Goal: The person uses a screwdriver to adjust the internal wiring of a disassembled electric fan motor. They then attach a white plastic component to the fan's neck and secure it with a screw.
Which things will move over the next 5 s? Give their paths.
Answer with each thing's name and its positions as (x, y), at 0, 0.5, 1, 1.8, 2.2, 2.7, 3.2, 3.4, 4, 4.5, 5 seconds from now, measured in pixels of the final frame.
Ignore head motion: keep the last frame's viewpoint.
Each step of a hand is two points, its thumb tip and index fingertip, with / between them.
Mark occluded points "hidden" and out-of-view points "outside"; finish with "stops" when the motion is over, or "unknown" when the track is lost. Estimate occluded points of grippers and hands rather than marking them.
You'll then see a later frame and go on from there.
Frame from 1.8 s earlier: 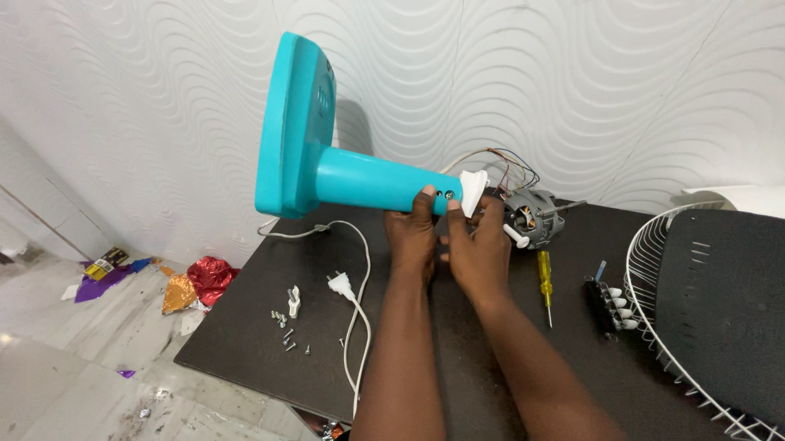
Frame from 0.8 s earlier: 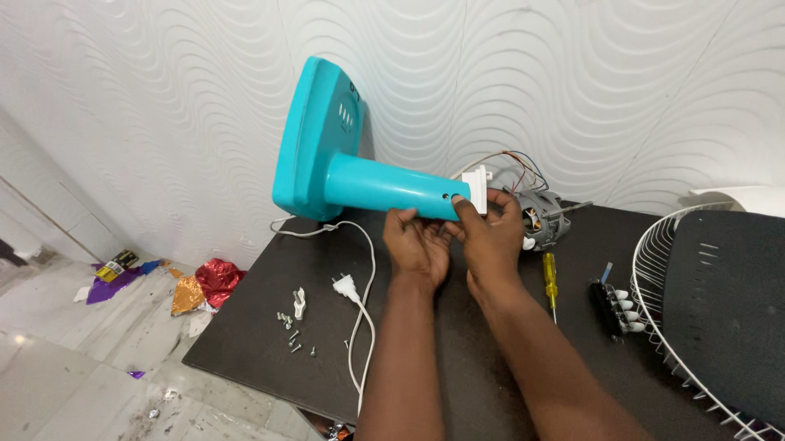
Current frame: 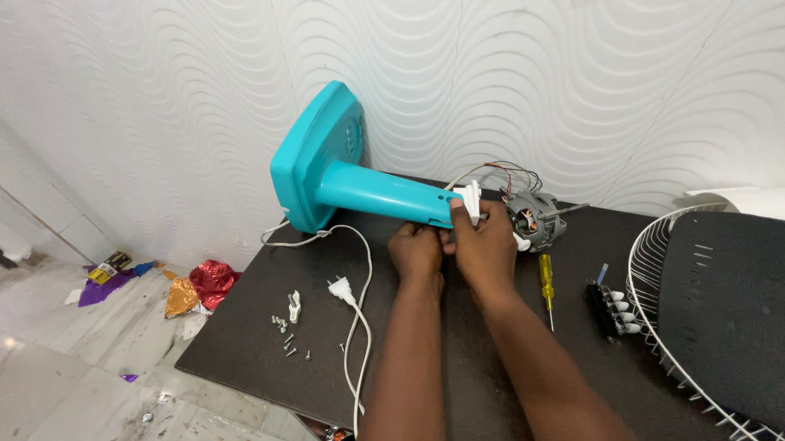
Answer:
white plastic neck joint: (470, 200) (462, 205) (465, 200) (463, 198) (464, 200) (464, 200) (465, 200) (465, 201) (461, 206) (460, 215) (466, 210)
left hand: (437, 219)/(440, 215) (443, 223)/(443, 214) (439, 223)/(441, 219) (406, 194)/(432, 212) (415, 196)/(438, 213) (417, 194)/(435, 212) (412, 194)/(437, 211) (415, 194)/(436, 211) (422, 193)/(435, 204) (425, 193)/(440, 201) (428, 192)/(439, 196)
right hand: (455, 202)/(466, 209) (452, 217)/(466, 181) (449, 222)/(448, 200) (445, 227)/(450, 198) (453, 229)/(450, 200) (449, 225)/(449, 198) (451, 224)/(449, 199) (451, 225)/(449, 199) (452, 227)/(449, 195) (453, 231)/(461, 199) (500, 198)/(513, 205)

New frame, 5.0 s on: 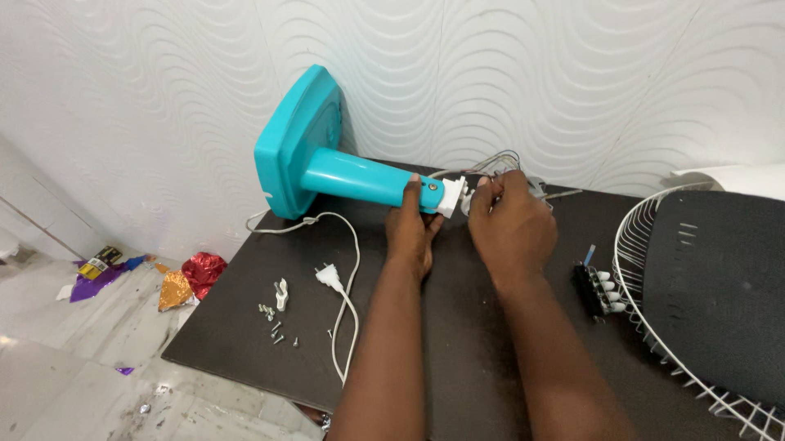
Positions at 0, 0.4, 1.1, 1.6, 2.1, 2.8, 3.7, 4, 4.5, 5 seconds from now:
yellow screwdriver: (533, 269) (533, 269) (552, 250) (463, 134) (459, 136) (454, 140) (457, 154) (455, 152) (456, 159) (454, 164)
grey fan motor: (536, 192) (536, 192) (536, 192) (536, 192) (519, 196) (520, 194) (503, 206) stops
right hand: (485, 182)/(497, 189) (529, 221)/(554, 241) (539, 244)/(557, 270) (458, 129)/(462, 122) (452, 136)/(463, 125) (437, 138)/(462, 127) (455, 120)/(471, 134) (455, 130)/(459, 125) (460, 131)/(484, 157) (452, 146)/(479, 152)

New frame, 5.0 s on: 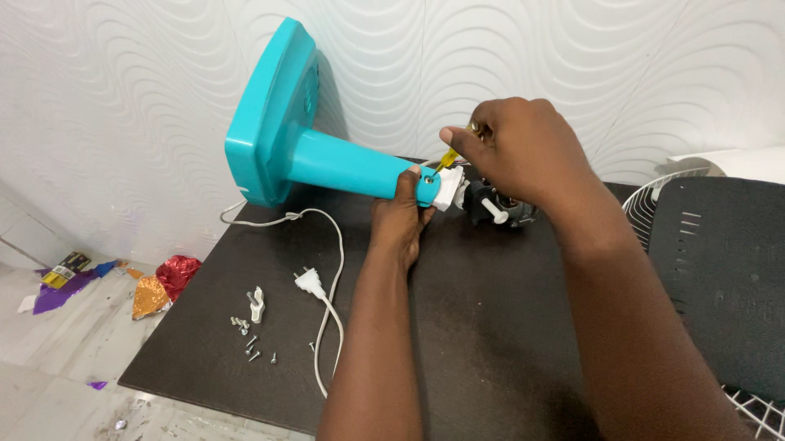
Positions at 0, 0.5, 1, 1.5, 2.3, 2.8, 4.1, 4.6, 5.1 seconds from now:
right hand: (448, 136)/(477, 142) (446, 153)/(451, 130) (453, 133)/(461, 135) (452, 148)/(488, 162) (447, 142)/(465, 144) (449, 135)/(461, 136) (434, 130)/(441, 131) (444, 141)/(466, 166) (449, 150)/(459, 141)

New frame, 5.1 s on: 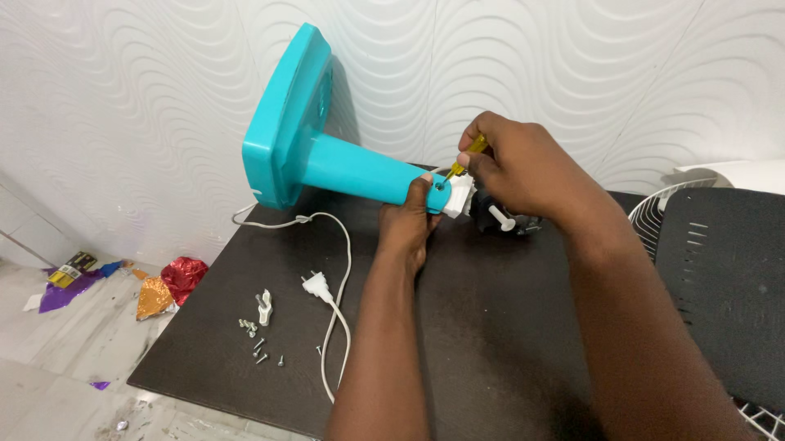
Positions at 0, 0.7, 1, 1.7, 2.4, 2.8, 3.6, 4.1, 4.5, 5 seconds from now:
yellow screwdriver: (464, 160) (461, 156) (459, 158) (459, 153) (455, 142) (459, 146) (462, 155) stops
right hand: (457, 156)/(466, 147) (460, 121)/(472, 154) (452, 130)/(464, 145) (448, 137)/(471, 152) (442, 142)/(448, 104) (444, 145)/(447, 105) (458, 140)/(458, 124) (450, 143)/(479, 147) (456, 133)/(488, 152) (456, 141)/(487, 145)

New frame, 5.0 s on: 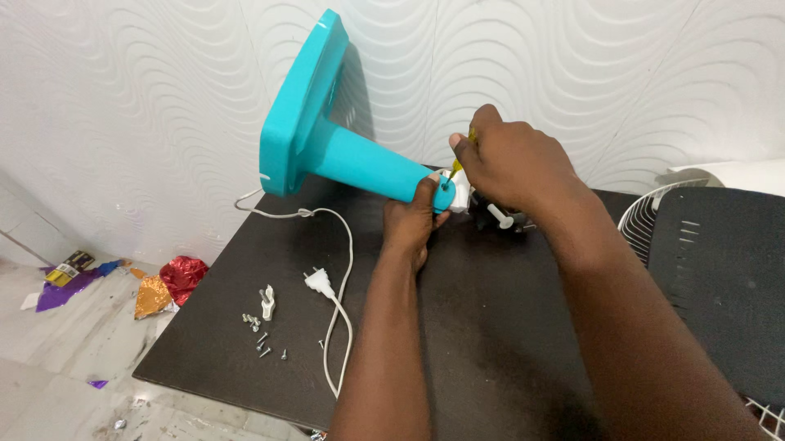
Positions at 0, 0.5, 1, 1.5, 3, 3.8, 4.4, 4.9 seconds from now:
yellow screwdriver: (461, 157) (465, 177) (456, 173) (449, 176) (454, 182) (455, 185) (456, 187) (462, 191)
right hand: (456, 140)/(487, 144) (482, 181)/(476, 177) (460, 185)/(485, 178) (460, 186)/(477, 174) (447, 182)/(482, 189) (463, 187)/(485, 193) (464, 191)/(484, 188) (463, 187)/(474, 213)

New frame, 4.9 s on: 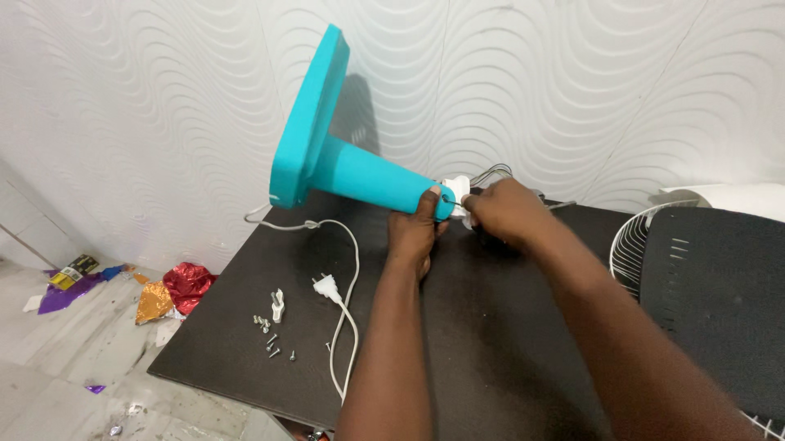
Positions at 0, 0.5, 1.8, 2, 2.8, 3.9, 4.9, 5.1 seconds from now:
teal fan stand: (336, 160) (325, 170) stops
yellow screwdriver: (466, 205) (477, 215) (477, 210) (480, 210) (492, 220) (477, 224) stops
grey fan motor: (505, 233) (531, 221) (527, 214) stops
right hand: (467, 202)/(477, 226) (461, 222)/(475, 226) (463, 216)/(475, 219) (467, 217)/(476, 222) (477, 218)/(472, 250) (459, 222)/(461, 203) (455, 221)/(466, 215) (459, 219)/(468, 220)

